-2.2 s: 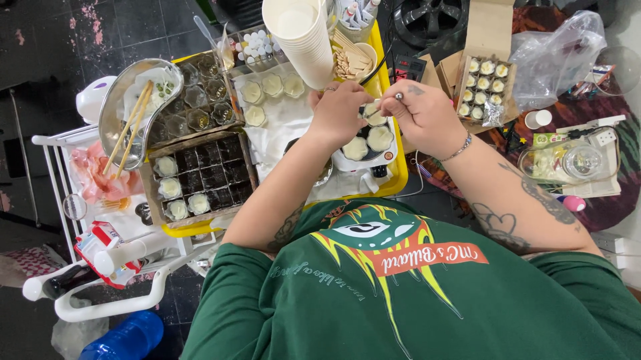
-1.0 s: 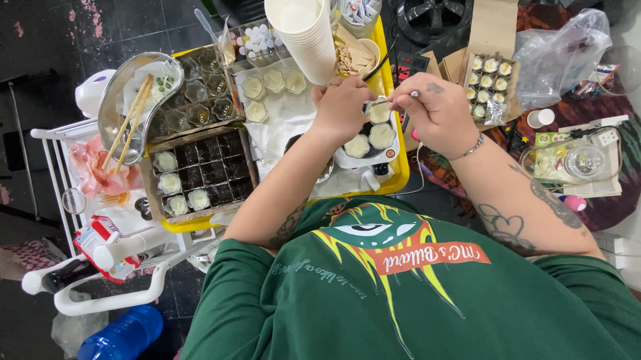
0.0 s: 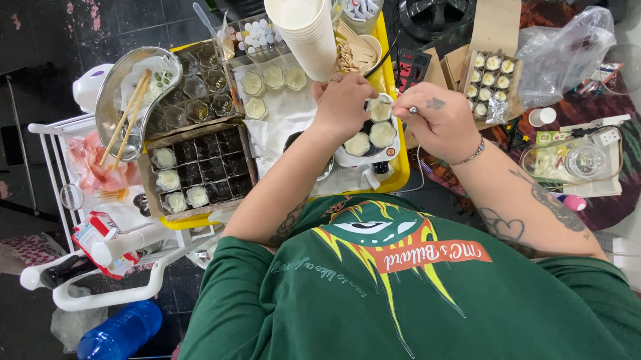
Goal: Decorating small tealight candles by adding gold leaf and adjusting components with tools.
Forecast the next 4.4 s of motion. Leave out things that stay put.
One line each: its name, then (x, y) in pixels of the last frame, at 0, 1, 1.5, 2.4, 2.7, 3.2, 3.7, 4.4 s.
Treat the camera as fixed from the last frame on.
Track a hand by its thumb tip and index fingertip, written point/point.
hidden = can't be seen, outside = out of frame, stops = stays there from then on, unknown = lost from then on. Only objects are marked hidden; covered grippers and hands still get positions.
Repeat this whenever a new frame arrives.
thin metal tool: (397, 105) (433, 91) (403, 99) (372, 105) (372, 108) (368, 112) (373, 104) (377, 99)
left hand: (363, 117)/(374, 101) (339, 126)/(341, 97) (355, 130)/(361, 97) (349, 130)/(361, 100) stops
right hand: (400, 110)/(400, 110) (483, 70)/(469, 80) (408, 96)/(406, 99) (375, 111)/(371, 110) (375, 111)/(371, 110) (371, 114)/(367, 115) (379, 107)/(374, 108) (379, 105)/(379, 90)

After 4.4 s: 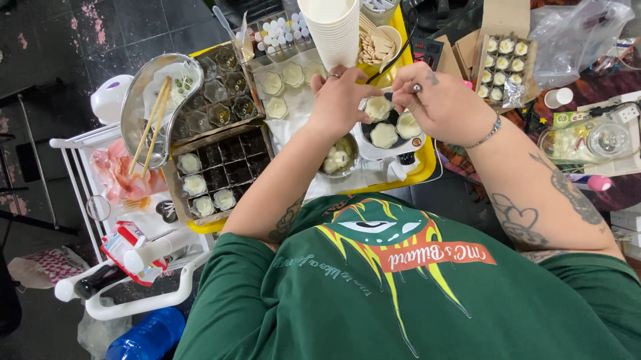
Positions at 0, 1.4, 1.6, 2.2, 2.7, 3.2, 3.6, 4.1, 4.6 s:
thin metal tool: (399, 91) (405, 94) (408, 98) (384, 92) (396, 91) (393, 103) (393, 112) (400, 107) (396, 113)
right hand: (401, 97)/(401, 81) (409, 95)/(411, 88) (415, 98)/(412, 92) (388, 81)/(387, 82) (404, 85)/(410, 86) (403, 104)/(400, 103) (394, 120)/(395, 118) (404, 115)/(406, 113) (401, 121)/(399, 120)

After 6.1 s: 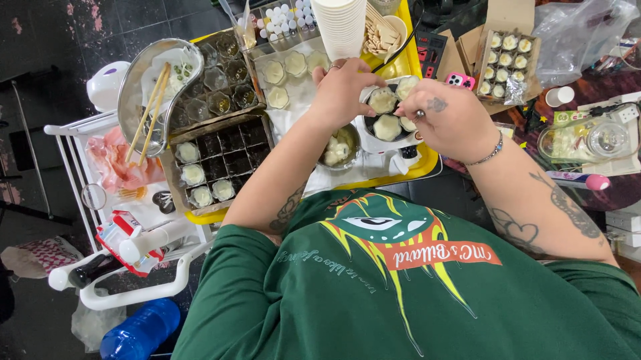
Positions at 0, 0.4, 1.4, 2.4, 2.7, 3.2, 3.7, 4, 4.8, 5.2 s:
thin metal tool: (405, 105) (399, 102) (414, 129) (419, 120) (418, 121) (412, 127) (422, 119) (424, 121) (427, 123) (419, 129)
left hand: (371, 120)/(382, 88) (372, 120)/(382, 88) (388, 147)/(372, 119) (404, 142)/(384, 118) (403, 141)/(382, 121) (402, 139)/(380, 122) (402, 140)/(380, 124) (401, 143)/(379, 125) (402, 138)/(378, 127) (404, 137)/(375, 127)
right hand: (408, 116)/(406, 114) (404, 111)/(402, 111) (423, 127)/(431, 130) (423, 117)/(429, 113) (421, 119)/(426, 118) (411, 136)/(409, 132) (424, 120)/(429, 120) (423, 121)/(429, 119) (423, 126)/(430, 123) (416, 133)/(426, 123)

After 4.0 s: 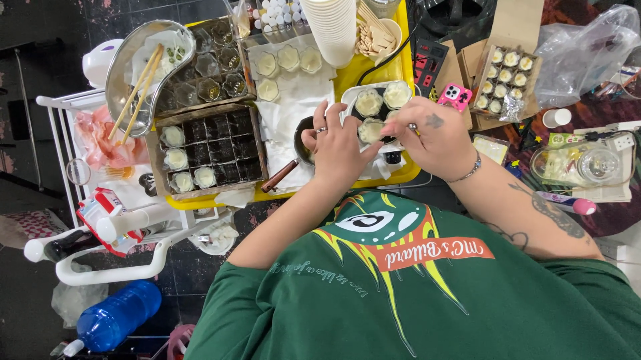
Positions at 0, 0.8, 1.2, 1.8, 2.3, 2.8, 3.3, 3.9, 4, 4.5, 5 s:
thin metal tool: (392, 126) (394, 129) (387, 133) (388, 134) (388, 130) (393, 129) (429, 113) (426, 119) (426, 118) (421, 114) (413, 115)
left hand: (378, 146)/(357, 127) (378, 142)/(355, 129) (381, 141)/(353, 129) (373, 144)/(356, 127) (374, 143)/(355, 126) (377, 144)/(356, 128) (378, 146)/(350, 118) (407, 138)/(386, 110) stops
right hand: (392, 126)/(395, 124) (391, 131)/(396, 129) (384, 137)/(392, 128) (383, 138)/(387, 132) (391, 123)/(394, 121) (402, 120)/(404, 119) (451, 106)/(451, 100) (439, 106)/(441, 105) (436, 108)/(438, 106) (435, 103)/(438, 101) (417, 106)/(422, 106)

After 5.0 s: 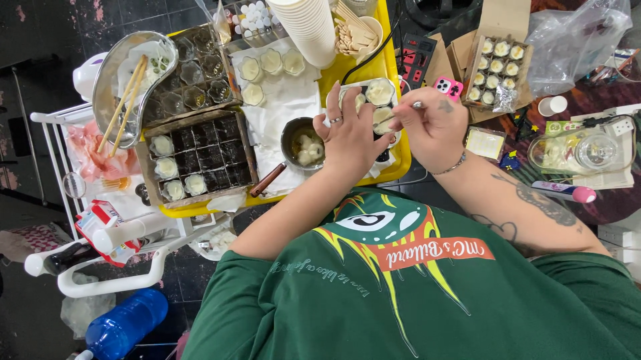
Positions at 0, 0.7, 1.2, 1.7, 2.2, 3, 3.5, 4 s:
thin metal tool: (395, 116) (399, 114) (399, 117) (413, 114) (411, 119) (399, 121) (406, 122) (419, 116)
left hand: (390, 137)/(371, 114) (391, 137)/(371, 113) (389, 138)/(371, 116) (391, 136)/(370, 117) (389, 134)/(370, 117) (393, 129)/(370, 116) (382, 141)/(364, 115) (363, 96)/(369, 81)
right hand: (399, 108)/(403, 107) (406, 108)/(408, 110) (410, 113)/(414, 116) (420, 115)/(425, 116) (415, 119)/(419, 122) (396, 125)/(405, 118) (407, 114)/(414, 113) (425, 107)/(428, 109)

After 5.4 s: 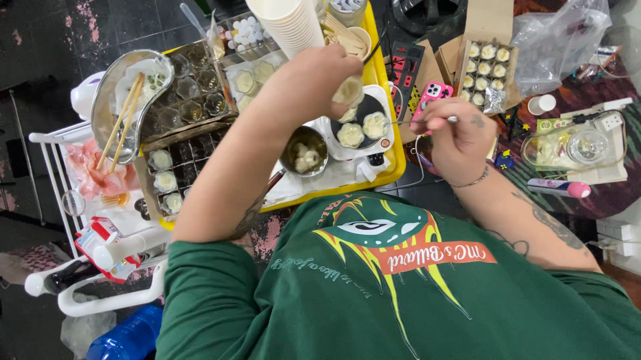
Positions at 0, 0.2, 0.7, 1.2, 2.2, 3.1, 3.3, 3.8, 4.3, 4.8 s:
thin metal tool: (421, 121) (431, 113) (446, 111) (432, 117) (286, 144) (295, 144) (294, 147) (280, 152) (283, 156) (289, 144)
small glass tealight candle: (348, 92) (309, 107) (276, 145) (287, 149) stops
left hand: (339, 109)/(353, 72) (305, 133)/(316, 93) (274, 163)/(279, 136) (286, 164)/(292, 140) (294, 159)/(285, 135) stops
right hand: (428, 114)/(427, 118) (432, 107)/(431, 113) (469, 108)/(468, 107) (477, 123)/(475, 115) (290, 152)/(287, 149) (293, 138)/(296, 140) (294, 140)/(296, 144) (282, 153)/(281, 150) (285, 162)/(283, 157) (290, 147)/(288, 136)

